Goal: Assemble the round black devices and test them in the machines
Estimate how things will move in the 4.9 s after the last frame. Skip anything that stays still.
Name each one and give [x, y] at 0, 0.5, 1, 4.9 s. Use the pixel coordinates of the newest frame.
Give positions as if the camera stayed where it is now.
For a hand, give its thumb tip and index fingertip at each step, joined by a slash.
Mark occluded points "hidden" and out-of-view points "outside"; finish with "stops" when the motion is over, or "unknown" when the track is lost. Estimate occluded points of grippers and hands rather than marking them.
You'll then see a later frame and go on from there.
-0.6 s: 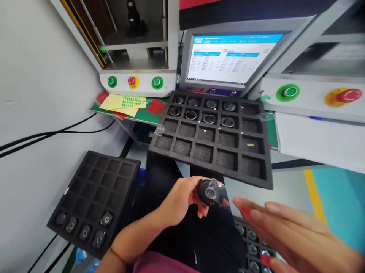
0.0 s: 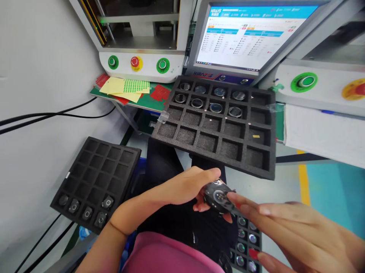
round black watch device: [219, 196] [220, 192] [228, 179] hidden
round black watch device: [63, 200] [63, 200] [63, 200] [136, 173]
left hand: [226, 168]/[213, 203] [235, 181]/[219, 198] [223, 156]/[238, 183] [146, 178]/[145, 178]

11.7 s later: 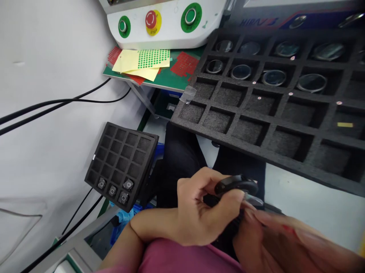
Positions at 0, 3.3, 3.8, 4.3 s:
round black watch device: [237, 186] [232, 180] [241, 182] [270, 191]
left hand: [244, 191]/[239, 200] [249, 182]/[239, 189] [253, 196]/[251, 188] [294, 178]/[280, 206]

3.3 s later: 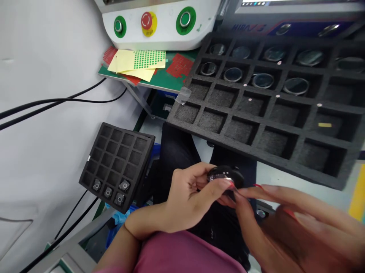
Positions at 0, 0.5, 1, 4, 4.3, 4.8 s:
round black watch device: [225, 178] [233, 180] [260, 187] [179, 191] hidden hidden
round black watch device: [124, 185] [124, 185] [124, 185] [137, 187] [209, 195] [214, 174]
left hand: [239, 179]/[231, 186] [244, 192]/[242, 185] [279, 174]/[268, 201] [150, 180]/[144, 182] [224, 205]/[220, 187] [218, 176]/[216, 166]
right hand: [228, 203]/[249, 196] [248, 193]/[311, 195] [299, 203]/[359, 198] unknown

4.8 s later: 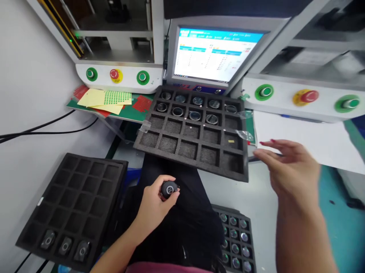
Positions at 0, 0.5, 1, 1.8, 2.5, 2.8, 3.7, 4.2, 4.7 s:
round black watch device: [169, 190] [186, 191] [187, 191] [211, 209] [212, 209] [211, 208] [209, 209] [218, 217] [220, 216]
clear protective film piece: [251, 158] [263, 161] [243, 151] stops
left hand: [177, 192]/[176, 183] [192, 188]/[185, 184] [194, 189]/[187, 185] [208, 225]/[211, 188] [209, 230]/[217, 192] [206, 229]/[216, 193] [202, 226]/[215, 197] [210, 237]/[225, 196] [210, 227]/[226, 197]
right hand: [250, 152]/[276, 148] [260, 155]/[297, 156] [251, 142]/[265, 144] [219, 206]/[223, 196] [216, 214]/[230, 207] [214, 213]/[227, 206] [211, 218]/[221, 200] [214, 213]/[219, 196] [215, 215]/[228, 205]

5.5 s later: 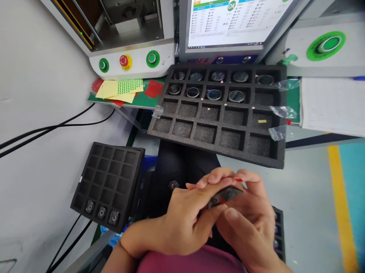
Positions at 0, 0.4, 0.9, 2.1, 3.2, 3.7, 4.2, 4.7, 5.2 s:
round black watch device: [173, 185] [173, 185] hidden [185, 185] [209, 196] [210, 198] [210, 197] [210, 189] [218, 190]
round black watch device: [225, 196] [229, 194] [227, 156] [205, 97] stops
left hand: [224, 206]/[244, 178] [220, 204]/[245, 175] [228, 154]/[237, 137] [185, 189]/[180, 188] [218, 221]/[215, 180] [217, 223]/[218, 179] [217, 219]/[221, 177] [214, 204]/[222, 178] [223, 198]/[226, 194]
right hand: [229, 203]/[240, 181] [231, 196]/[247, 184] [246, 165]/[257, 150] [206, 188]/[206, 195] [215, 194]/[218, 210] [215, 199]/[221, 215] [214, 198]/[223, 201] [235, 186]/[209, 169] [220, 189]/[210, 186]

